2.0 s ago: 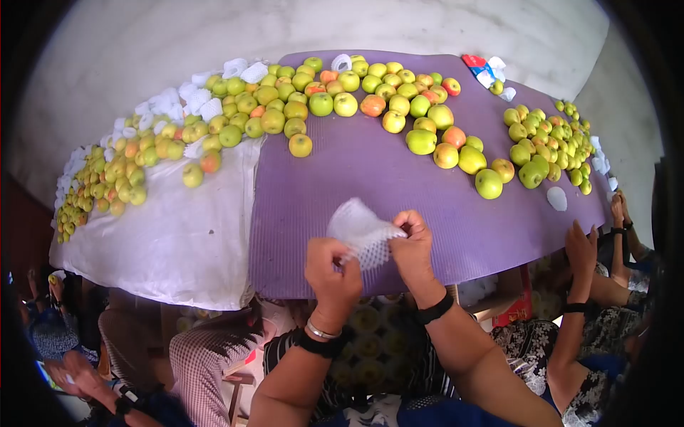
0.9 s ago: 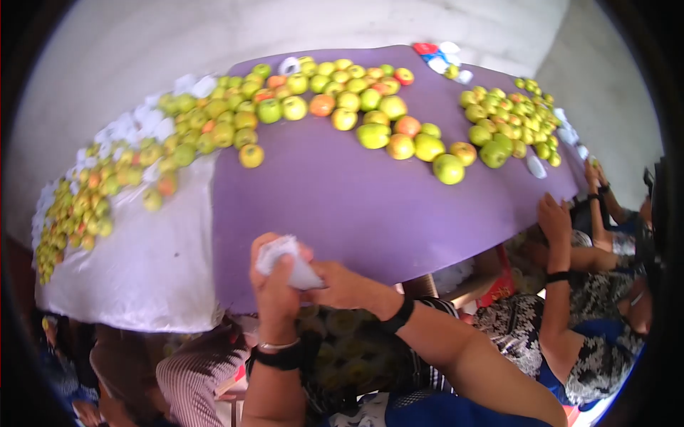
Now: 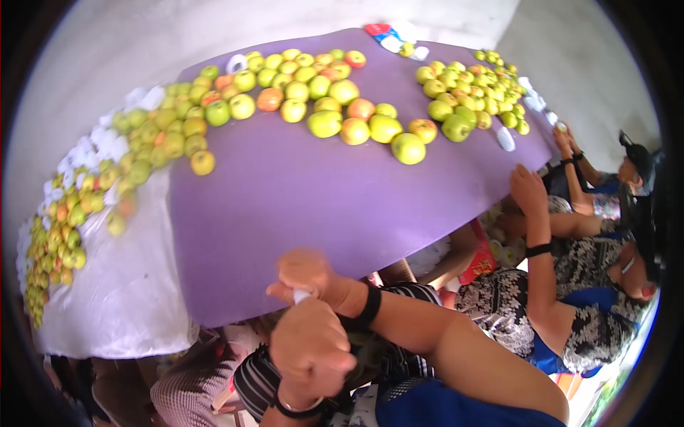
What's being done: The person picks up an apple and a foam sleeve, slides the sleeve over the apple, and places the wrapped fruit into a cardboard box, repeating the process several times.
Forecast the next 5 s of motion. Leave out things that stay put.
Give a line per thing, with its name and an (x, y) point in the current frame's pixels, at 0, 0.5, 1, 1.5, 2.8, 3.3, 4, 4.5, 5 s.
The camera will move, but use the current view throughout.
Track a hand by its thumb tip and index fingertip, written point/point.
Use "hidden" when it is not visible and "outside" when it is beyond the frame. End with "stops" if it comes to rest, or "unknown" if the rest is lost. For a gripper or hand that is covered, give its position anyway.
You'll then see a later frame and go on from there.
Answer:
white foam net sleeve: (301, 296) (284, 271) (246, 275) (240, 278) (213, 272) (201, 259) (206, 264) (219, 262) (225, 250)
green apple: (408, 148) (408, 148) (408, 148) (397, 162) (319, 196) (224, 292) (236, 281) (242, 265) (252, 259)
left hand: (365, 361)/(337, 358) (238, 289)/(232, 274) (216, 277)/(215, 275) (212, 279)/(212, 277) (199, 272)/(194, 274) (199, 266)/(193, 279) (221, 265)/(214, 273) (211, 265)/(208, 262) (231, 269)/(227, 268)
right hand: (267, 289)/(300, 287) (284, 268)/(292, 265) (367, 176)/(391, 144) (402, 170)/(419, 158) (319, 208)/(325, 171) (247, 305)/(220, 265) (258, 284)/(225, 265) (251, 282)/(239, 246) (251, 283)/(252, 234)

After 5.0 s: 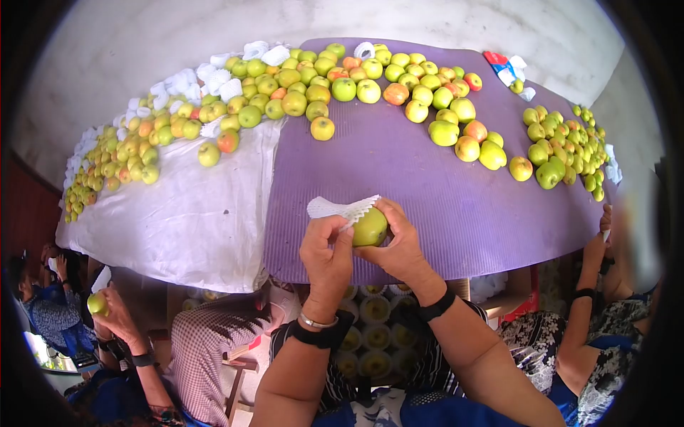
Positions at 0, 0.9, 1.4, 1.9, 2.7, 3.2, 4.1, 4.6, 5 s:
white foam net sleeve: (344, 210) (359, 203) (359, 207) (351, 208) (373, 224) (377, 225) (360, 216) (364, 219) (380, 230)
green apple: (368, 226) (360, 221) (357, 222) (346, 217) (369, 227) (374, 230) (364, 212) (370, 215) (390, 229)
left hand: (346, 229)/(344, 226) (356, 228)/(338, 204) (357, 230)/(335, 209) (343, 229)/(333, 203) (353, 225)/(348, 209) (374, 238)/(357, 210) (333, 226)/(355, 205) (335, 222)/(355, 195) (364, 231)/(370, 205)
right hand: (356, 249)/(373, 204) (381, 223)/(383, 206) (382, 229)/(383, 223) (361, 253)/(355, 241) (393, 213)/(390, 206) (392, 216)/(390, 206) (362, 250)/(360, 244) (396, 219)/(405, 200) (400, 219)/(398, 204)

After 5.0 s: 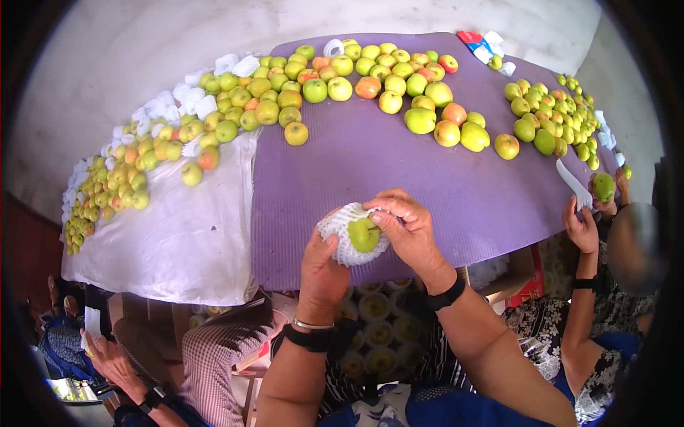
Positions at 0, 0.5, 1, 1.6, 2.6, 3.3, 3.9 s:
white foam net sleeve: (353, 234) (354, 235) (337, 237) (346, 324) (362, 313) (336, 281) (331, 283)
green apple: (358, 234) (358, 235) (338, 233) (347, 324) (363, 312) (337, 278) (332, 280)
left hand: (334, 237)/(342, 208) (329, 239)/(343, 210) (311, 231)/(334, 214) (308, 295)/(344, 294) (339, 344)/(353, 343) (346, 334)/(351, 336) (352, 333)/(354, 331)
right hand: (372, 219)/(370, 205) (381, 202)/(372, 211) (368, 220)/(367, 220) (376, 341)/(366, 297) (365, 309)/(362, 300) (336, 272)/(341, 266) (328, 274)/(339, 264)

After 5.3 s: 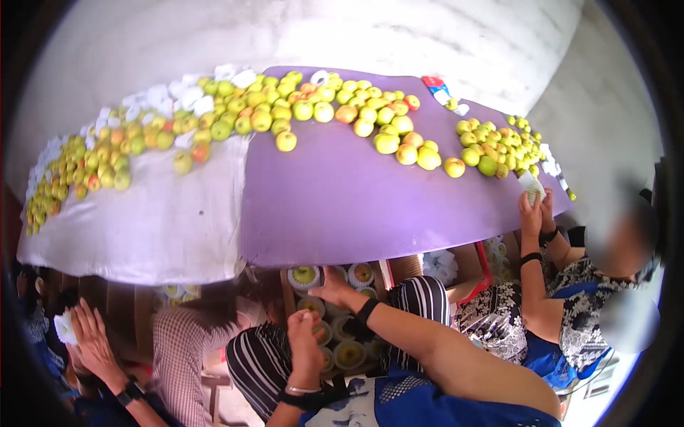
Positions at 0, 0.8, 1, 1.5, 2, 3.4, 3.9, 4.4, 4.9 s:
white foam net sleeve: hidden hidden hidden hidden (442, 277) (329, 234) (352, 219) (344, 213) (332, 219)
left hand: (308, 315)/(308, 314) (346, 242)/(350, 250) (342, 235)/(348, 242) (338, 225)/(344, 232) (332, 228)/(336, 231) (319, 225)/(316, 220) (332, 220)/(337, 209) (323, 219)/(330, 208) (336, 224)/(327, 209)
right hand: (308, 289)/(319, 258) (431, 271)/(431, 272) (425, 267)/(425, 267) (422, 266)/(422, 261) (447, 268)/(442, 268) (343, 225)/(335, 214) (363, 200)/(353, 198) (342, 231)/(335, 200) (330, 241)/(321, 230)

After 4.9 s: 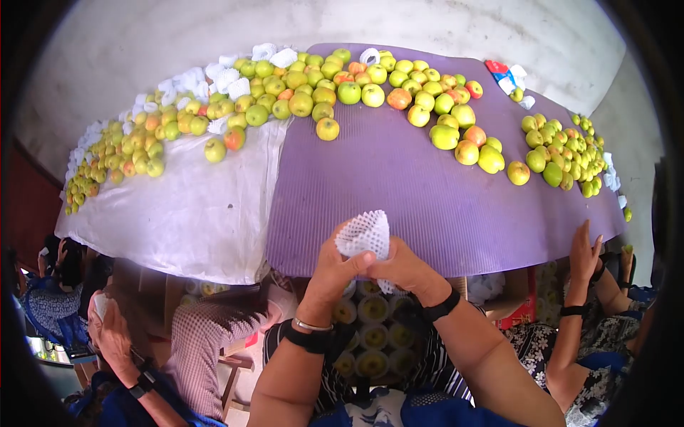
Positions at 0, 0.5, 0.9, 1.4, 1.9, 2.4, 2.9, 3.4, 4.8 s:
white foam net sleeve: (364, 238) (358, 246) (346, 258) (358, 268) (371, 280) (380, 278) (380, 259) (363, 253) (309, 220)
green apple: (444, 137) (444, 137) (444, 137) (444, 137) (444, 137) (444, 137) (444, 137) (444, 137) (399, 188)
left hand: (367, 247)/(362, 222) (367, 264)/(356, 222) (354, 256)/(355, 244) (399, 284)/(386, 295) (428, 325)/(401, 332) (423, 325)/(400, 331) (319, 268)/(326, 255) (343, 244)/(346, 243) (284, 220)/(286, 221)
right hand: (359, 265)/(352, 248) (347, 290)/(336, 266) (340, 287)/(340, 254) (361, 268)/(368, 261) (345, 262)/(375, 271) (351, 268)/(379, 273) (366, 247)/(387, 252) (371, 251)/(381, 237) (398, 200)/(401, 165)

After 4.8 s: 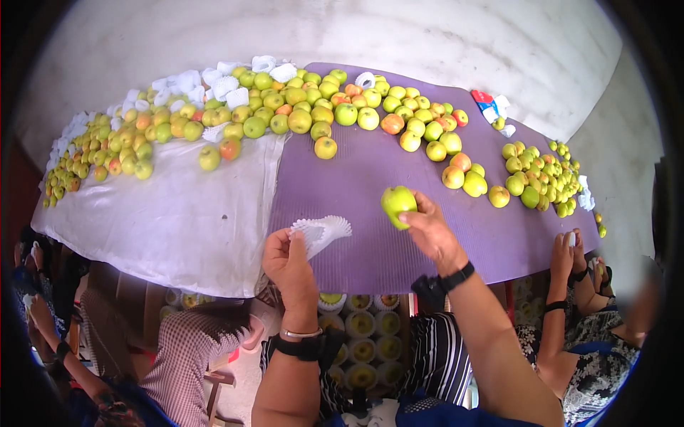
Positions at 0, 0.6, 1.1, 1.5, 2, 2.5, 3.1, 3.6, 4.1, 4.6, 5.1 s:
white foam net sleeve: (320, 233) (323, 232) (345, 232) (359, 240) (364, 237) (370, 233) (373, 230) (377, 232) (374, 226) (377, 240) (374, 245)
green apple: (399, 206) (378, 243) (378, 269) (383, 251) (384, 246) (381, 247) (373, 245) (375, 250) (366, 242) (368, 244) (370, 246)
left hand: (295, 232)/(297, 233) (310, 235)/(305, 235) (342, 242)/(335, 244) (352, 244)/(350, 241) (371, 258)/(373, 255) (372, 263)/(371, 249) (371, 258)/(355, 234) (377, 259)/(359, 233) (365, 253)/(351, 229) (370, 252)/(358, 231) (357, 244)/(353, 232)
right hand: (399, 218)/(400, 186) (396, 261)/(375, 220) (400, 279)/(366, 247) (395, 263)/(377, 236) (373, 262)/(380, 236) (371, 261)/(392, 230) (382, 260)/(386, 228) (394, 246)/(391, 236) (381, 262)/(382, 243) (404, 233)/(409, 224) (379, 265)/(393, 223)

